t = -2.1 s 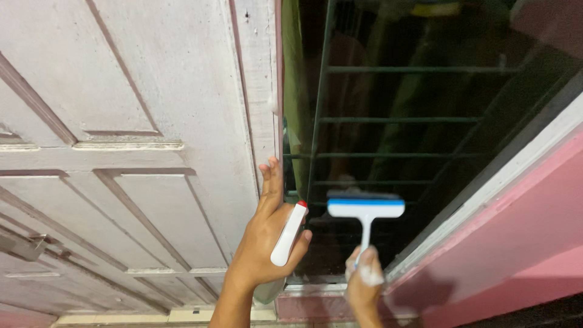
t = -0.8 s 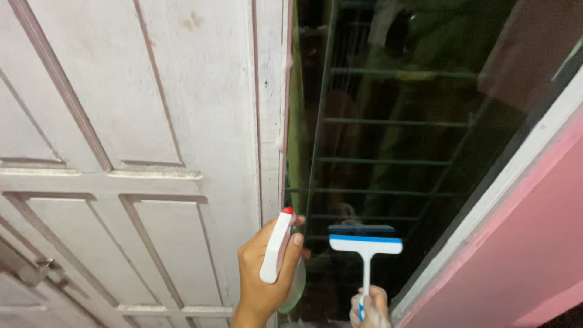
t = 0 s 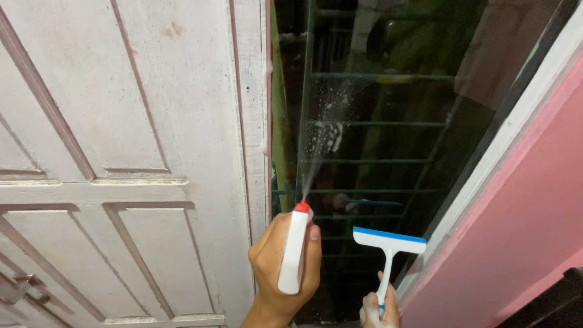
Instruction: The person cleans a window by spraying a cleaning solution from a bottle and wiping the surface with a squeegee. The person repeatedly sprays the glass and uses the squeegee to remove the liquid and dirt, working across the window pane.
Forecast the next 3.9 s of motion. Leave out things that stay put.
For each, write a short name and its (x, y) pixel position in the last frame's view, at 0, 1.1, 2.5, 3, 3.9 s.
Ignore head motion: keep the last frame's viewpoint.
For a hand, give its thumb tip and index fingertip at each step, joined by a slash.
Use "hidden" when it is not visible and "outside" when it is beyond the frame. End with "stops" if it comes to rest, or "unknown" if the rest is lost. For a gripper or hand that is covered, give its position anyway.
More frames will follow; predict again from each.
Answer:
white squeegee with blue blade: (389, 257) (395, 260) (364, 257) (382, 262) (475, 127)
spray bottle with white head and red nozzle: (293, 260) (362, 257) (282, 251) (348, 262) (264, 243)
left hand: (314, 221)/(312, 213) (393, 227)/(391, 208) (303, 209)/(297, 200) (369, 241)/(369, 224) (285, 213)/(277, 203)
right hand: (372, 291)/(383, 277) (381, 296)/(389, 283) (358, 297)/(362, 282) (371, 301)/(378, 287) (455, 189)/(489, 156)

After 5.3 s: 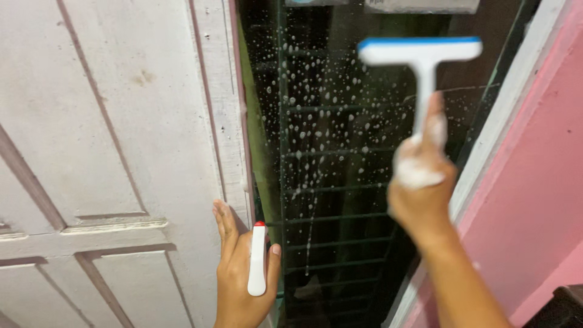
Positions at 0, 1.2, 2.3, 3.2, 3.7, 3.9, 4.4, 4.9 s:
white squeegee with blue blade: (425, 75) (335, 59) (395, 86) (443, 101) (469, 79) (457, 99) (464, 85) (378, 192)
spray bottle with white head and red nozzle: (258, 271) (255, 274) (250, 280) (257, 283) (259, 282) (259, 284) (257, 284) (251, 286)
left hand: (273, 245)/(264, 238) (271, 250)/(262, 241) (263, 258)/(255, 253) (274, 264)/(265, 258) (275, 263)/(268, 254) (274, 264)/(267, 257) (272, 265)/(266, 261) (268, 267)/(263, 258)
right hand: (412, 143)/(436, 97) (325, 134)/(349, 84) (379, 158)/(368, 156) (446, 168)/(426, 176) (471, 149)/(448, 163) (458, 163)/(436, 177) (460, 153)/(437, 170) (380, 231)/(367, 244)

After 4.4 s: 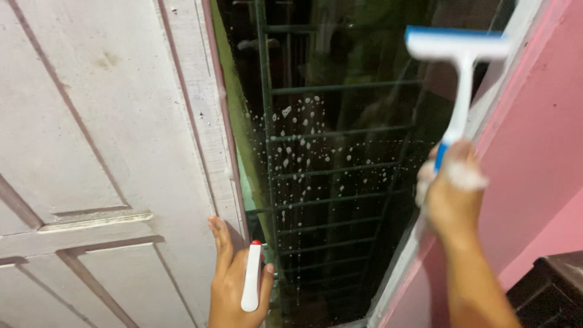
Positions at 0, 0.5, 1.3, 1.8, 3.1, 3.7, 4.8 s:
white squeegee with blue blade: (465, 67) (373, 182) (333, 133) (296, 160) (410, 181) (422, 169) (414, 174)
right hand: (460, 141)/(435, 159) (376, 222)/(363, 235) (337, 196)/(330, 206) (299, 218)/(297, 223) (404, 228)/(397, 236) (416, 220)/(409, 228) (415, 228)/(396, 241)

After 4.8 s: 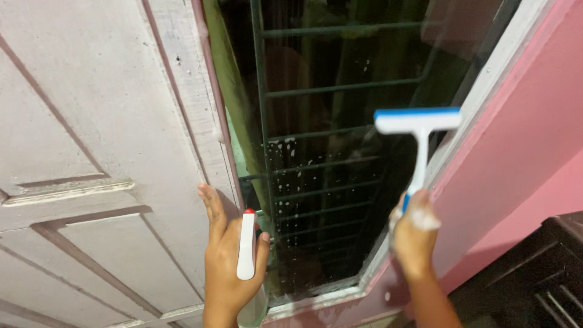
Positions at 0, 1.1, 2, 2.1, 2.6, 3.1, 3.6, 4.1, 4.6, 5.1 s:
white squeegee with blue blade: (422, 138) (340, 206) (334, 143) (322, 116) (312, 210) (302, 238) (356, 186) (392, 145) (367, 227) (365, 201)
right hand: (420, 197)/(399, 210) (349, 240)/(337, 248) (334, 203)/(323, 213) (324, 187)/(313, 197) (320, 249)/(315, 259) (314, 269)/(311, 278) (362, 227)/(347, 239) (398, 196)/(379, 212) (378, 255)/(365, 267) (366, 233)/(351, 244)

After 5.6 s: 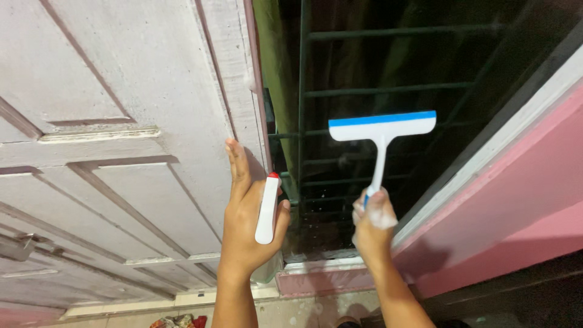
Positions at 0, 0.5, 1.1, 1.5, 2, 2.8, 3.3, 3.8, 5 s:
white squeegee with blue blade: (382, 145) (350, 201) (332, 221) (366, 92) (343, 183) (343, 199) (353, 208) (408, 125) (408, 167)
left hand: (283, 203)/(278, 188) (283, 201)/(278, 185) (284, 200)/(280, 185) (282, 201)/(277, 185) (279, 203)/(274, 195) (278, 203)/(272, 200) (277, 202)/(272, 192) (279, 202)/(273, 191) (278, 202)/(273, 187)
right hand: (380, 197)/(363, 203) (355, 232)/(344, 239) (341, 250)/(339, 246) (362, 168)/(345, 178) (346, 220)/(338, 223) (349, 234)/(341, 238) (357, 236)/(346, 242) (402, 178)/(384, 184) (405, 206)/(387, 211)

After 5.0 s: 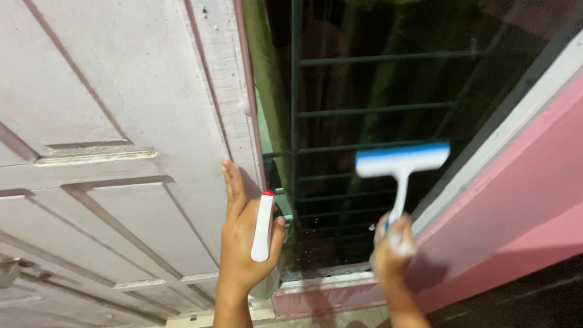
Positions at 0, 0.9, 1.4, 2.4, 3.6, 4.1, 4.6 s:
white squeegee with blue blade: (402, 179) (465, 50) (402, 203) (427, 156) (355, 210) (329, 101) (355, 116)
left hand: (277, 217)/(273, 202) (278, 218)/(272, 208) (280, 217)/(274, 207) (282, 218)/(277, 204) (274, 220)/(270, 210) (275, 222)/(268, 214) (272, 224)/(265, 218)
right hand: (401, 217)/(384, 223) (451, 134)/(425, 147) (402, 233)/(383, 238) (421, 206)/(399, 212) (357, 242)/(343, 251) (329, 167)/(318, 179) (345, 179)/(331, 184)

